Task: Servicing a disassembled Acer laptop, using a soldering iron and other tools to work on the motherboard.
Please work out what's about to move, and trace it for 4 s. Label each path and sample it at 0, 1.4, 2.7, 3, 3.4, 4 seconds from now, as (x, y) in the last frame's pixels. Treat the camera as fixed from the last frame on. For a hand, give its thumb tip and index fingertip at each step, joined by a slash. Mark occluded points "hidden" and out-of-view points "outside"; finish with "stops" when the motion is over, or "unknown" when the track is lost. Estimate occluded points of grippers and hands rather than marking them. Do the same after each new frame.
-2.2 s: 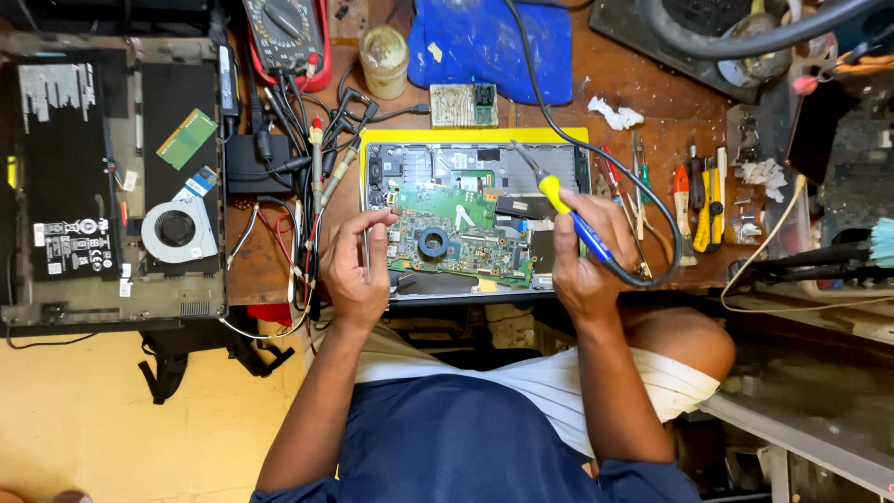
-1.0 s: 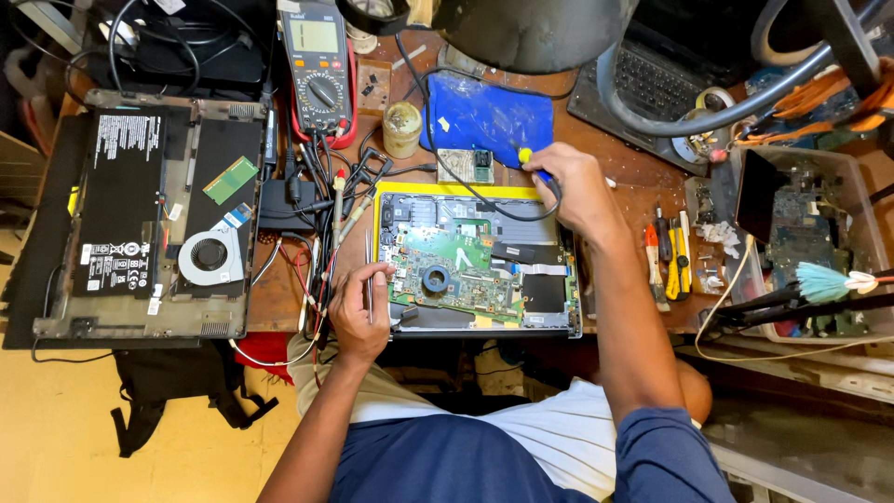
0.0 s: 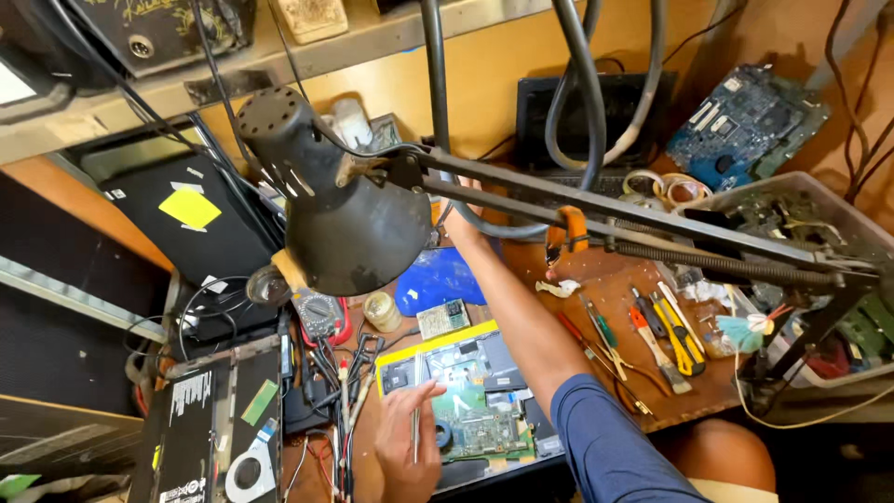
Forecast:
metal tweezers: (416, 433) (418, 385) (396, 385) (400, 381) (394, 382) (369, 395)
small narrow circuit board: (482, 435) (476, 399) (651, 322) (633, 333) stops
small blue solder spool: (441, 436) (430, 400) (415, 397) (416, 398) (412, 397) (407, 404)
left hand: (427, 402)/(434, 385) (434, 406)/(426, 372) (430, 393)/(398, 368) (432, 395)/(404, 367) (420, 393)/(397, 364) (391, 413)/(364, 379)
right hand: (475, 129)/(476, 117) (498, 430)/(495, 378) (649, 356)/(691, 345) (571, 375)/(602, 349) (500, 431)/(497, 413) (499, 420)/(496, 406)

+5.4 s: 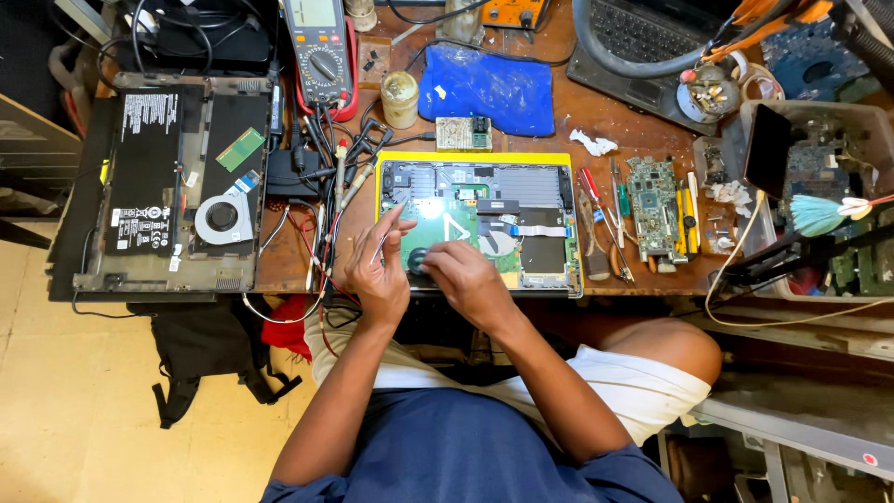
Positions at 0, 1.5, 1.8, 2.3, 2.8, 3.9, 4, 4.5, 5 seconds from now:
metal tweezers: (381, 238) (459, 184) (456, 155) (420, 161) (414, 178) (390, 213) (394, 212) (415, 201) (470, 161)
green motherboard with triangular bracket: (453, 232) (463, 234) (458, 227) (513, 203) (506, 207) (486, 237) stops
small blue solder spool: (419, 260) (611, 190) stops
left hand: (396, 231)/(403, 209) (454, 224)/(447, 214) (463, 201)/(447, 192) (478, 184)/(444, 193) (467, 192)/(434, 206) (384, 203)/(407, 217) (388, 202)/(411, 218) (425, 199)/(434, 189) (480, 159)/(484, 142)
right hand: (422, 267)/(420, 264) (496, 274)/(506, 251) (511, 251)/(522, 226) (563, 180)/(586, 140) (546, 179)/(564, 138) (514, 220)/(517, 196) (503, 221)/(514, 191) (513, 158)/(513, 151) outside

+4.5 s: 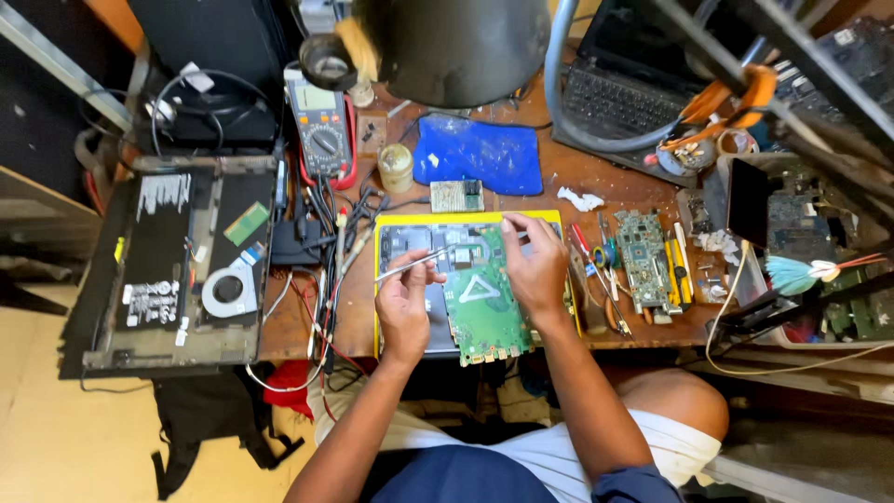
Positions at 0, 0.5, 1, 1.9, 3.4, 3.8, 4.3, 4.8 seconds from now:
yellow and blue soldering iron: hidden hidden hidden (604, 247) (612, 262) (589, 297) (528, 306) (537, 292)
metal tweezers: (409, 265) (456, 235) (389, 222) (359, 174) (363, 181) (420, 280) (424, 284) (429, 280)
left hand: (418, 263)/(427, 253) (466, 233)/(470, 217) (403, 217)/(408, 204) (381, 172)/(380, 168) (371, 183)/(371, 176) (425, 279)/(426, 274) (424, 284)/(430, 277) (427, 283)/(434, 276)
right hand: (500, 222)/(501, 216) (493, 65)/(488, 64) (542, 33)/(535, 16) (631, 250)/(629, 253) (620, 263)/(631, 264) (621, 305)/(617, 296) (532, 313)/(534, 304) (544, 289)/(546, 287)

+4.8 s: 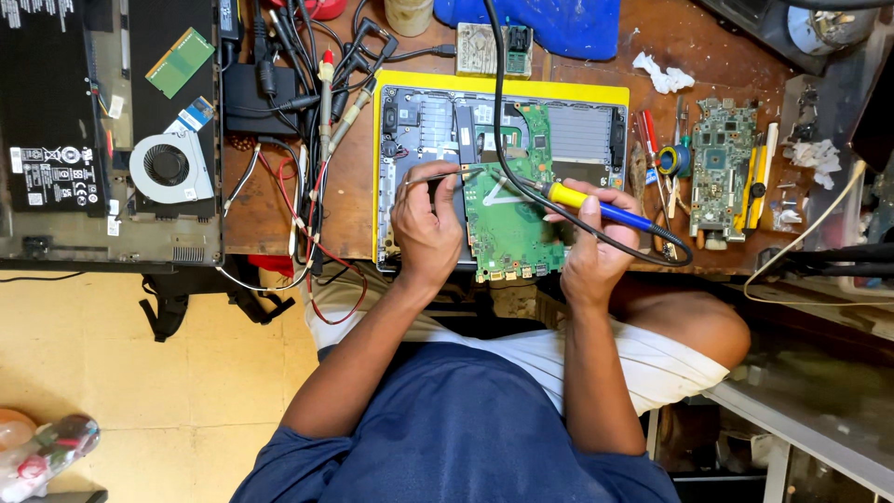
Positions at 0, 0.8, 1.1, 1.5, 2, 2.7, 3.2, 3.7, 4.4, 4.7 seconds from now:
yellow and blue soldering iron: (584, 203) (570, 204) (567, 203) (575, 198) (568, 212) (567, 207) (572, 207) (568, 206) stops
right hand: (595, 200)/(597, 196) (575, 202)/(583, 199) (569, 202)/(578, 199) (580, 198)/(588, 194) (570, 213)/(579, 208) (570, 209)/(579, 205) (575, 206)/(582, 202) (573, 207)/(580, 202) (569, 206)/(577, 203) (563, 208)/(571, 205)

